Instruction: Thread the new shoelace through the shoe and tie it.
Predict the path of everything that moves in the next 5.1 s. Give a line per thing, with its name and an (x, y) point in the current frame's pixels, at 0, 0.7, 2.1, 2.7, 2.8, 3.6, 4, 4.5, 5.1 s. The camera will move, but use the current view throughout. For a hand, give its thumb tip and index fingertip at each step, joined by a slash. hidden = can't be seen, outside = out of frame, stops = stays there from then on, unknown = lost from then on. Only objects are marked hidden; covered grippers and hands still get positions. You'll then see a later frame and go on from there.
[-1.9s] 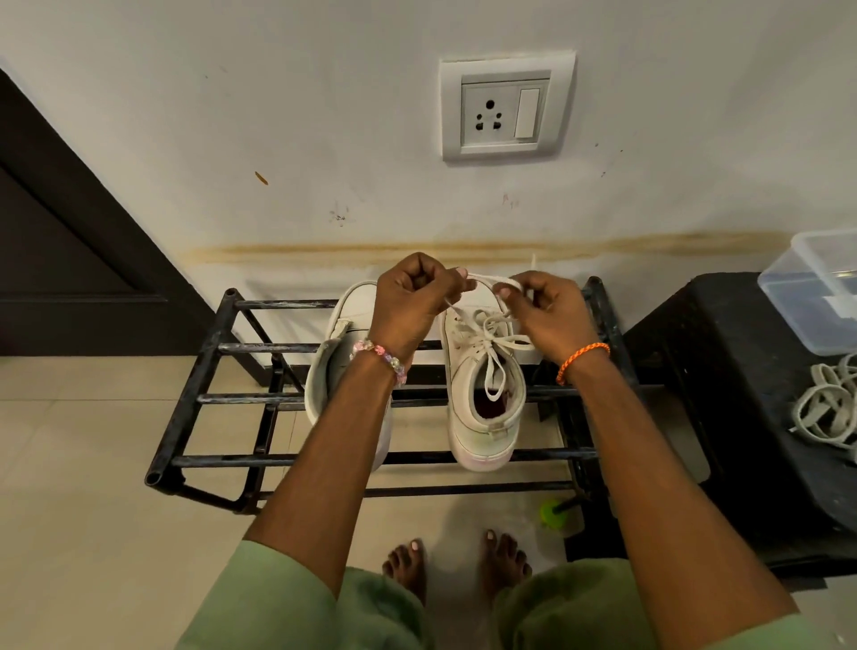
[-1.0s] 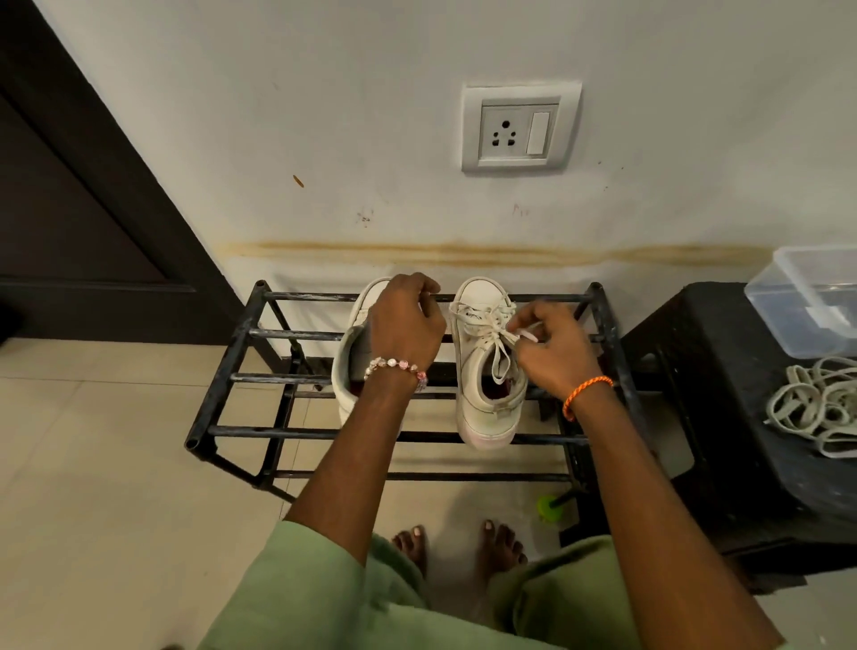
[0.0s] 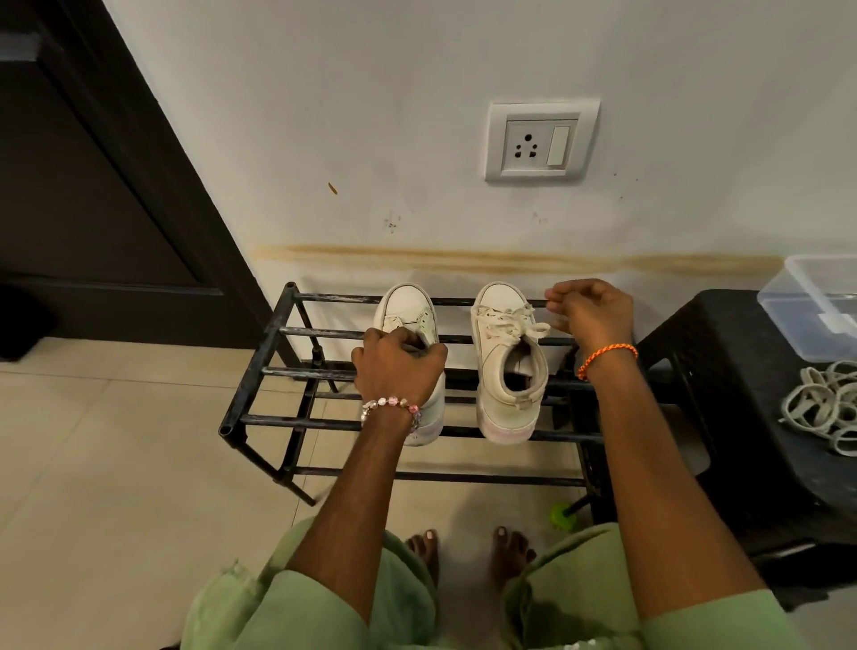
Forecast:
white flat shoelace: hidden hidden outside outside outside (473, 293) (497, 257) (465, 296) (435, 276)
left hand: (437, 344)/(423, 345) (410, 367)/(404, 329) outside outside outside (429, 320)/(440, 301) (407, 265)/(424, 281) (430, 256)/(438, 263) (408, 275)/(417, 272)
right hand: (562, 300)/(555, 291) (538, 363)/(544, 367) outside outside outside (468, 295)/(471, 291) (501, 255)/(496, 258) (472, 291)/(468, 279) (450, 271)/(445, 278)

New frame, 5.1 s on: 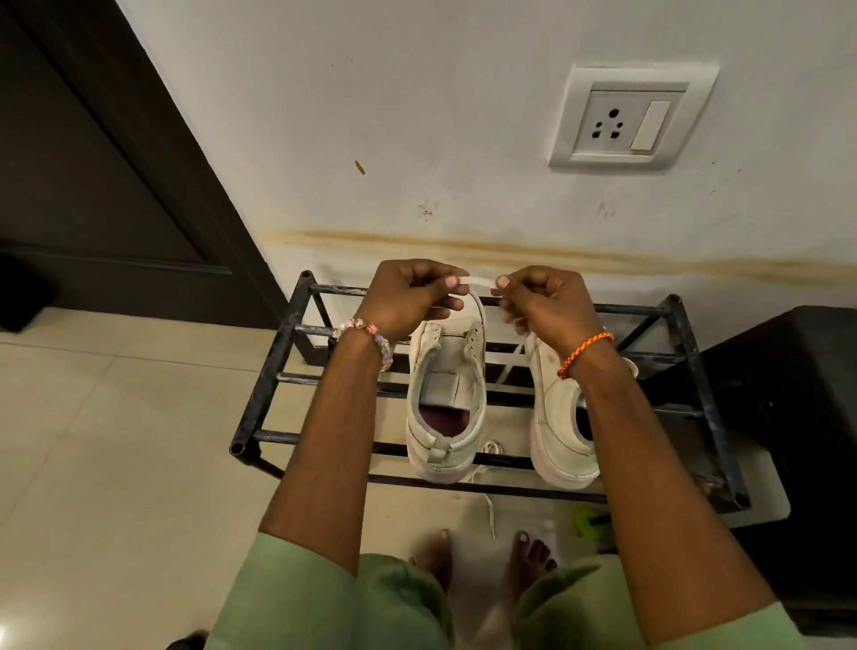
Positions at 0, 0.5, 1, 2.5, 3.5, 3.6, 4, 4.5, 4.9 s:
white flat shoelace: (482, 284) (483, 325) (484, 332) (465, 315) (446, 326) (445, 326) (447, 336) (450, 337) (459, 338)
left hand: (449, 283)/(459, 277) (451, 329)/(458, 326) (471, 338)/(467, 325) (430, 333)/(429, 326) (431, 335)/(430, 329) (431, 335)/(429, 330) (434, 338)/(432, 329) (436, 341)/(435, 331) (440, 346)/(441, 339)
right hand: (500, 279)/(495, 288) (484, 314)/(483, 314) (490, 323)/(487, 322) (468, 292)/(460, 287) (449, 322)/(445, 322) (453, 319)/(448, 317) (447, 338)/(449, 340) (447, 340)/(449, 338) (462, 335)/(462, 331)

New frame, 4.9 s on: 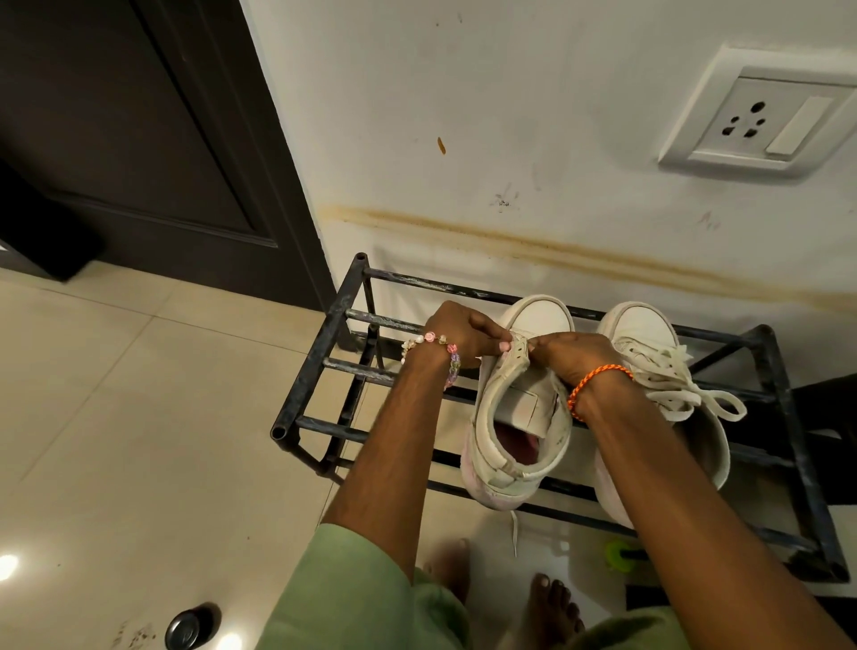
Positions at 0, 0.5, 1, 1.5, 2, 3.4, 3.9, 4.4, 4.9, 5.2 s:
white sneaker with open collar: (518, 402) (519, 402) (522, 403) (524, 410) (529, 412) (524, 411) (528, 417) (522, 404) (523, 391) (525, 389)
white flat shoelace: (525, 344) (525, 337) (523, 344) (526, 343) (524, 346) (517, 342) (500, 342) (535, 346) (555, 330) (543, 337)
left hand: (505, 351)/(506, 343) (519, 322)/(513, 331) (444, 260)/(431, 248) (494, 306)/(505, 312) (513, 333)/(502, 335) (496, 331)/(496, 332) (459, 316)/(456, 295) (508, 333)/(504, 331) (470, 327)/(435, 304) (485, 313)/(462, 319)
right hand: (531, 342)/(529, 337) (521, 348)/(525, 338) (546, 364)/(561, 356) (560, 392)/(564, 358) (554, 387)/(559, 355) (552, 378)/(560, 354) (552, 331)/(560, 353) (563, 357)/(565, 349) (593, 320)/(586, 315) (570, 338)/(552, 332)

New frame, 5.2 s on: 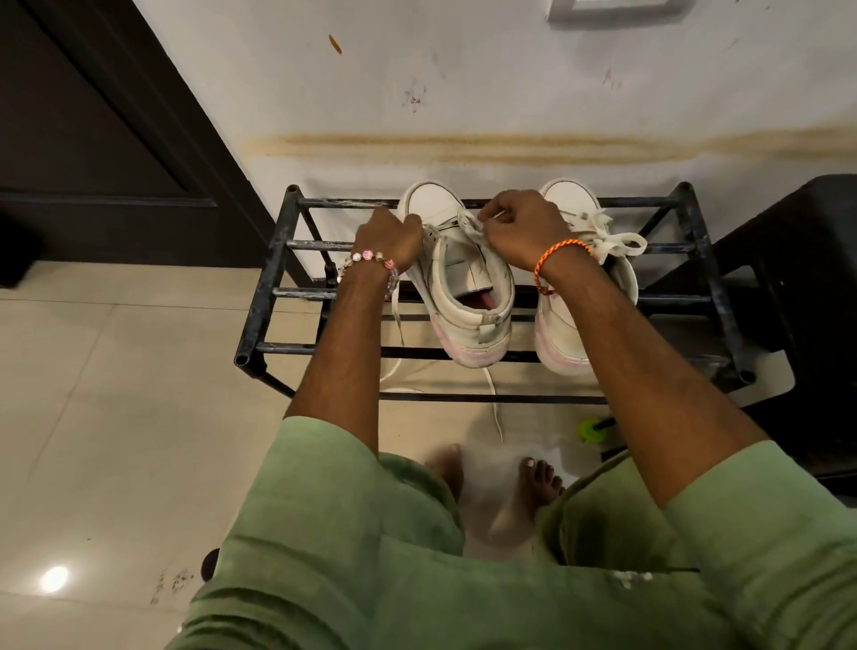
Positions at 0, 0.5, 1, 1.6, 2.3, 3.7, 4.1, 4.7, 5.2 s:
white sneaker with open collar: (458, 275) (462, 282) (462, 282) (462, 286) (480, 300) stops
white flat shoelace: (469, 224) (460, 232) (465, 232) (463, 237) (503, 174) hidden hidden hidden (518, 259)
left hand: (413, 213)/(397, 228) (418, 223)/(416, 225) (437, 229)/(433, 225) (423, 205)/(434, 210) outside unknown
right hand: (492, 218)/(478, 219) (465, 237)/(488, 246) (498, 233)/(496, 226) (499, 225)/(494, 244) outside unknown

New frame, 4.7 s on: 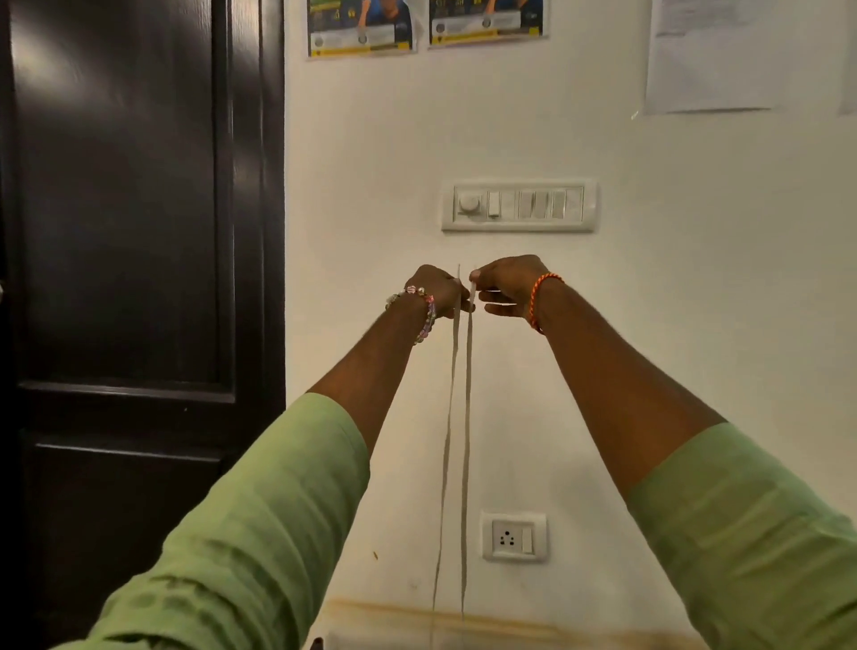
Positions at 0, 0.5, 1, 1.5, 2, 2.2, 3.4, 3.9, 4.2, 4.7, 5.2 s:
white flat shoelace: (458, 415) outside outside outside outside outside outside outside stops
left hand: (451, 288)/(457, 301) (395, 558)/(394, 548) outside outside outside outside (388, 595)/(389, 596) outside outside outside outside
right hand: (473, 280)/(470, 282) (474, 570)/(470, 577) outside outside outside outside outside outside outside outside outside

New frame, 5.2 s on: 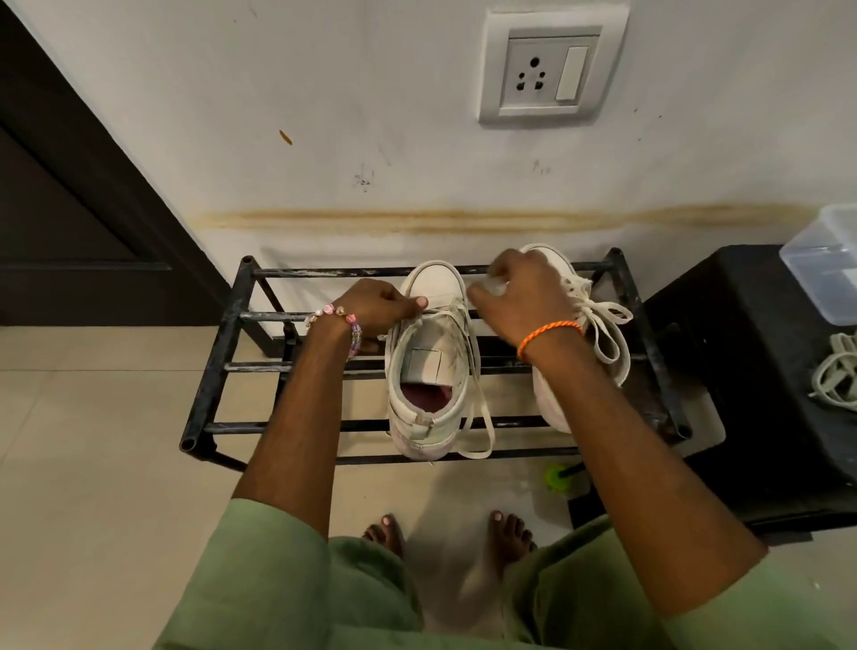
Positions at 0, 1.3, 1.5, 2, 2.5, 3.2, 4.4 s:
white flat shoelace: (442, 315) (402, 303) (388, 304) (422, 299) (404, 294) (420, 301) (414, 309)
left hand: (429, 293)/(412, 318) (385, 250)/(398, 263) (356, 261)/(375, 250) (411, 305)/(408, 306) (411, 257)/(401, 252) (403, 291)/(408, 303) (381, 300)/(394, 299)
right hand: (465, 286)/(490, 273) (450, 335)/(465, 325) (452, 334)/(466, 333) (446, 336)/(458, 327) stops

